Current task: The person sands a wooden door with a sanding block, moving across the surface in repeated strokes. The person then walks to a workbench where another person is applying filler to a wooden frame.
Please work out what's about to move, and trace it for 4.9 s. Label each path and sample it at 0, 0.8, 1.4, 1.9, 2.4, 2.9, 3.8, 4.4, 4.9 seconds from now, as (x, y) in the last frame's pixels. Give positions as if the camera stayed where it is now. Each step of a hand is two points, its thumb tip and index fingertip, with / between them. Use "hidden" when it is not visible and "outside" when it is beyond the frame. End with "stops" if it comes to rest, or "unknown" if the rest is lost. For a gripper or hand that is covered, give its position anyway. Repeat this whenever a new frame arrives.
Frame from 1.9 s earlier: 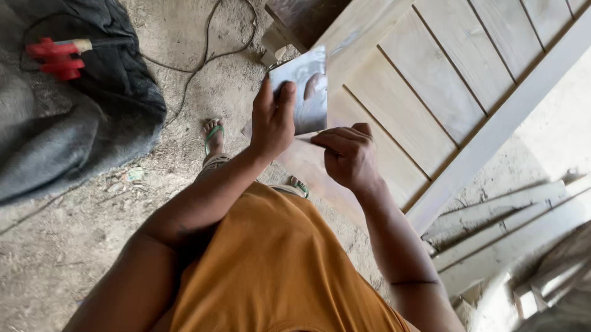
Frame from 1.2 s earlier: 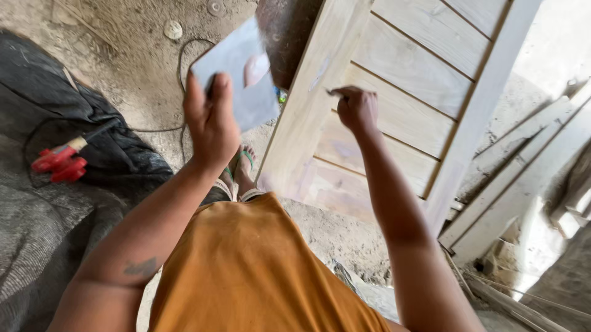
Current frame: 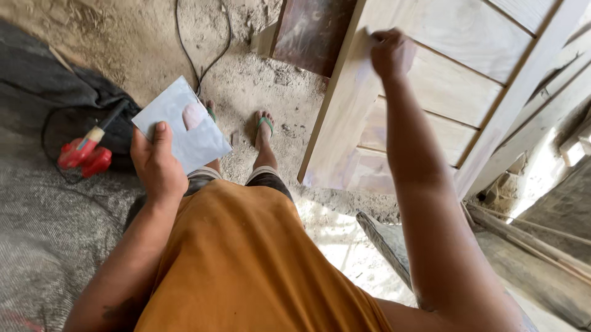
large metal plate with pink filler: (182, 127) (316, 133) (357, 159) (308, 129) (228, 127) (223, 121) (307, 172) (250, 140) (261, 106)
small metal putty scraper: (371, 36) (351, 172) (370, 186) (368, 99) (343, 146) (342, 123) (364, 142) (290, 151) (329, 156)
left hand: (160, 125)/(164, 117) (287, 130)/(294, 126) (349, 153)/(344, 154) (294, 126)/(298, 112) (205, 127)/(211, 111) (191, 119)/(194, 96) (297, 135)/(307, 123) (240, 99)/(265, 72) (248, 70)/(271, 37)
right hand: (382, 39)/(374, 37) (348, 195)/(357, 181) (380, 196)/(362, 192) (377, 107)/(364, 99) (353, 152)/(341, 147) (351, 126)/(341, 125) (411, 112)/(387, 72) (342, 111)/(335, 35) (329, 162)/(333, 157)

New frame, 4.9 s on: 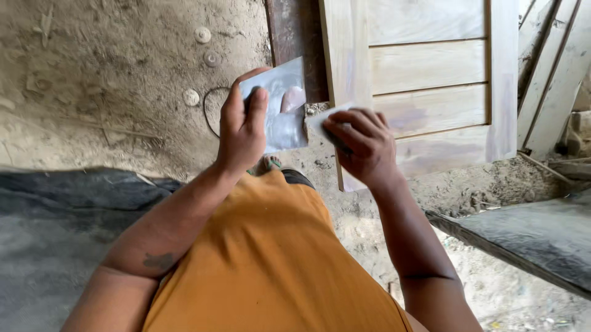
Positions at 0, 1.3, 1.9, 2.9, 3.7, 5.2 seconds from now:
large metal plate with pink filler: (275, 106) (328, 106) (303, 114) (244, 93) (269, 96) outside
small metal putty scraper: (328, 124) (378, 136) (373, 132) (389, 119) (391, 114) hidden
left hand: (262, 89)/(268, 71) (319, 93)/(319, 84) (290, 104)/(292, 99) (224, 85)/(228, 79) (250, 87)/(253, 82) outside
right hand: (330, 129)/(330, 123) (384, 136)/(376, 134) (379, 132)/(372, 131) (391, 114)/(390, 113) (395, 112)/(393, 110) outside

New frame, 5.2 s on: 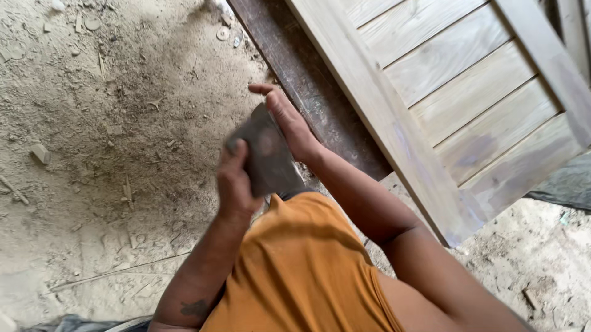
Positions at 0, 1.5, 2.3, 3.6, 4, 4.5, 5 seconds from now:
large metal plate with pink filler: (265, 152) outside outside outside outside outside outside
small metal putty scraper: hidden (334, 55) outside (446, 43) (416, 56) (381, 71) (385, 81)
left hand: (236, 142)/(246, 129) outside outside outside outside outside outside
right hand: (273, 100)/(252, 93) (334, 55)/(343, 54) outside (455, 47)/(446, 42) (421, 57)/(415, 55) (384, 76)/(382, 70) (384, 101)/(386, 101)

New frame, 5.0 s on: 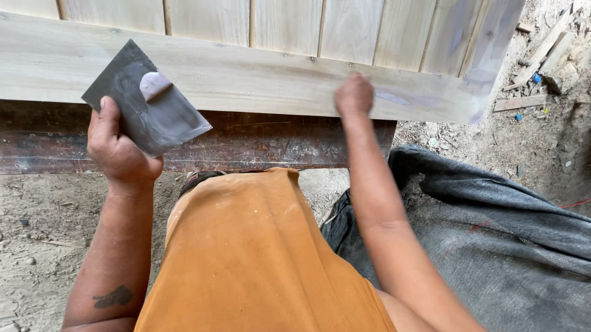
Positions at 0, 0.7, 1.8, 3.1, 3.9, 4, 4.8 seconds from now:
large metal plate with pink filler: (146, 99) (161, 94) (192, 106) (278, 155) (126, 129) (103, 133) (104, 252)
small metal putty scraper: (341, 77) (352, 75) (408, 75) (360, 131) (166, 137) (155, 151) (213, 85)
left hand: (100, 99)/(120, 75) (114, 92)/(138, 70) (150, 104)/(174, 86) (248, 132)/(263, 109) (96, 126)/(96, 86) (75, 128)/(68, 92) (80, 272)/(74, 256)
right hand: (351, 86)/(351, 82) (352, 79)/(348, 74) (400, 80)/(404, 74) (371, 85)/(331, 76) (177, 127)/(159, 130) (156, 144)/(139, 146) (219, 88)/(219, 95)

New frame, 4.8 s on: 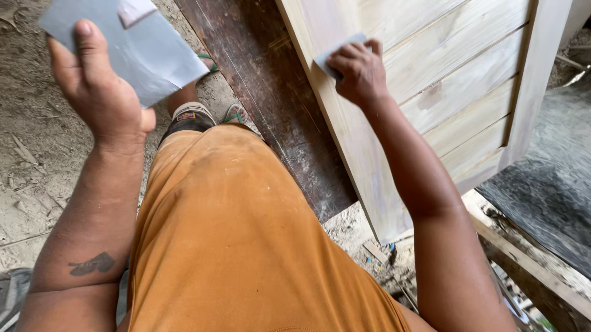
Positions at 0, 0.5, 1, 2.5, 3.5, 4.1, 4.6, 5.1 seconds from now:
large metal plate with pink filler: (129, 44) (187, 125) (116, 106) (214, 172) (388, 223) (381, 196) (419, 112) (476, 96)
small metal putty scraper: (336, 55) (368, 166) hidden outside (416, 236) (370, 204) (368, 170) (484, 129)
left hand: (82, 26)/(87, 3) (153, 125)/(156, 102) (76, 111)/(78, 88) (184, 169)/(191, 142) (380, 219)/(387, 203) (376, 186)/(388, 170) (441, 62)/(463, 54) (491, 82)/(499, 79)
right hand: (337, 62)/(331, 66) (370, 160)/(363, 161) unknown

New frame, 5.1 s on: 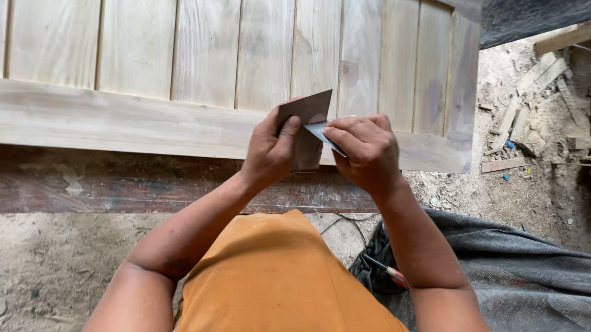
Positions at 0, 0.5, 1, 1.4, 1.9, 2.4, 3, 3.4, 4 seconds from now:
large metal plate with pink filler: (303, 127) (267, 39) (203, 120) (193, 107) (186, 118) (198, 104) (223, 107) (226, 158) (261, 239)
small metal putty scraper: (322, 136) (339, 92) (315, 28) (310, 85) (320, 13) (309, 95) (264, 112) (289, 161) (317, 198)
left hand: (297, 120)/(304, 106) (249, 43)/(248, 32) (185, 118)/(188, 114) (175, 106)/(178, 98) (168, 116)/(172, 113) (179, 103)/(183, 99) (205, 112)/(200, 96) (203, 149)/(212, 135) (232, 226)/(244, 208)
right hand: (332, 136)/(328, 133) (335, 85)/(333, 86) (317, 26)/(317, 25) (317, 87)/(313, 85) (321, 14)/(323, 12) (320, 95)/(310, 92) (273, 126)/(259, 106) (299, 152)/(287, 131) (333, 175)/(285, 151)

